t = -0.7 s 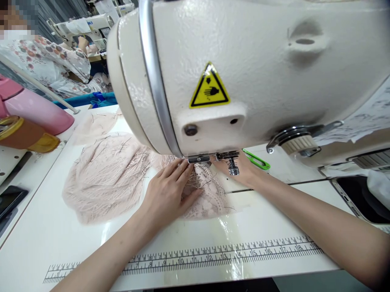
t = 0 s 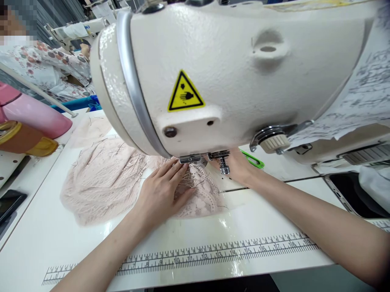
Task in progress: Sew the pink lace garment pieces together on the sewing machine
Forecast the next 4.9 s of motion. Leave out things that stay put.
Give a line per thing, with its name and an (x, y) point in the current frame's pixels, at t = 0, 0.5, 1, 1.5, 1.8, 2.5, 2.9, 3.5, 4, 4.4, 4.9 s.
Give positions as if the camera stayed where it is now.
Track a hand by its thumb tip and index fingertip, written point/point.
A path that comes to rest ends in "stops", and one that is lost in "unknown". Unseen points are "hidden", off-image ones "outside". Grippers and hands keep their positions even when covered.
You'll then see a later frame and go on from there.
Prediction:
pink lace garment piece: (196, 185) (195, 184) (195, 184) (196, 182) (198, 181) (197, 178) (171, 162) stops
green thread snips: (251, 159) (251, 159) (251, 159) (251, 159) (251, 159) (251, 159) (238, 161) (220, 163) (204, 166) (202, 163) (201, 164)
left hand: (192, 188)/(189, 163) (189, 186)/(187, 163) (184, 185)/(187, 162) (196, 192)/(194, 173) (194, 191)/(194, 172) (193, 191)/(195, 173) (191, 192)/(192, 174) (186, 195)/(197, 180) stops
right hand: (214, 155)/(213, 160) (197, 167)/(199, 168) (199, 167)/(199, 168) (200, 168)/(196, 167) (199, 167)/(197, 168) (195, 159)/(197, 158) (216, 147)/(220, 156) (244, 162)/(233, 155) (203, 170)/(200, 160) (203, 166)/(199, 156) (204, 165)/(199, 157)

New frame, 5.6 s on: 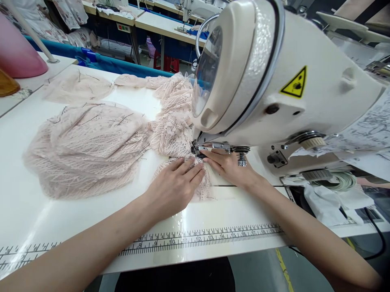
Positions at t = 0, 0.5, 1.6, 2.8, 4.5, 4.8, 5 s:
pink lace garment piece: (178, 149) (178, 149) (178, 148) (187, 151) (198, 169) stops
green thread snips: (204, 157) hidden hidden (244, 157) stops
left hand: (192, 181)/(204, 170) (193, 182)/(204, 170) (192, 180)/(203, 171) (190, 177)/(203, 163) (193, 172)/(199, 157) (191, 171)/(198, 156) (190, 171)/(198, 156)
right hand: (207, 159)/(202, 150) (219, 154)/(226, 166) (205, 157)/(196, 155) (218, 164)/(204, 158) unknown

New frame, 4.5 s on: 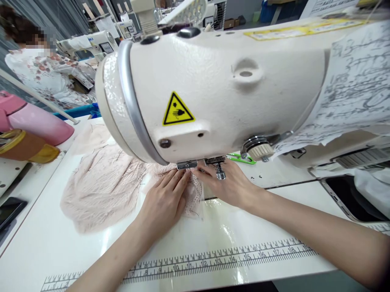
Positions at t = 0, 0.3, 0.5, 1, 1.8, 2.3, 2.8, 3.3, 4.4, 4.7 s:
pink lace garment piece: (190, 185) (190, 186) (191, 186) (187, 187) (181, 185) (183, 184) (186, 186) (184, 189) (179, 189) (179, 190)
left hand: (184, 190)/(190, 172) (183, 189)/(189, 171) (182, 189)/(189, 171) (181, 201)/(187, 181) (182, 191)/(184, 182) (174, 186)/(183, 187) (176, 191)/(191, 175) (173, 191)/(190, 174) (168, 187)/(187, 171) (167, 189)/(186, 170)

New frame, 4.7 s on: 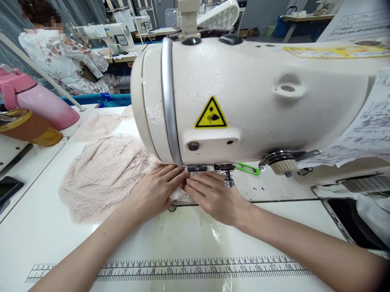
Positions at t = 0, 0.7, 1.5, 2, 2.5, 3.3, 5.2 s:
pink lace garment piece: (180, 191) (181, 189) (187, 185) (187, 185) (190, 187) (184, 186) (188, 185)
left hand: (168, 189)/(189, 172) (174, 190)/(187, 170) (183, 191)/(187, 171) stops
right hand: (196, 188)/(186, 186) (198, 185)/(188, 185) (210, 181)/(195, 180) (212, 178)/(198, 177) (217, 180)/(198, 177) (198, 184)/(193, 186) (219, 178)/(196, 176)

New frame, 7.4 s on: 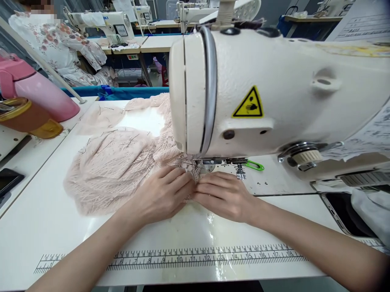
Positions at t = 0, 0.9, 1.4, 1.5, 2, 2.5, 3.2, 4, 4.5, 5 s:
pink lace garment piece: (180, 161) (188, 182) (191, 184) (192, 184) (194, 181) (193, 170) (177, 159) (173, 157) stops
left hand: (190, 192)/(191, 186) (184, 191)/(197, 170) (188, 193)/(197, 169) (188, 193)/(197, 169) (189, 191)/(198, 168) (191, 191)/(200, 169) (189, 182)/(195, 177) (185, 180)/(195, 169) (184, 180)/(197, 169) (187, 181)/(198, 170)

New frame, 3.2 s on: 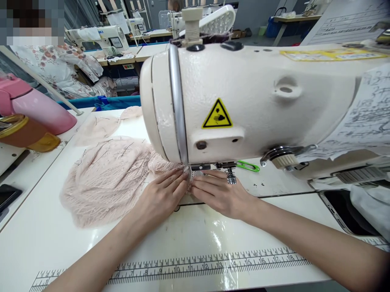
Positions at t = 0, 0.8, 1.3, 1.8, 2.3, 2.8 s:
pink lace garment piece: (171, 165) (166, 164) (164, 164) (165, 164) (158, 165) (157, 164)
left hand: (183, 189)/(189, 183) (179, 186)/(190, 175) (179, 186)/(191, 174) (181, 187)/(192, 175) (183, 187)/(192, 174) (183, 186)/(189, 173)
right hand: (200, 188)/(193, 190) (213, 177)/(199, 178) unknown

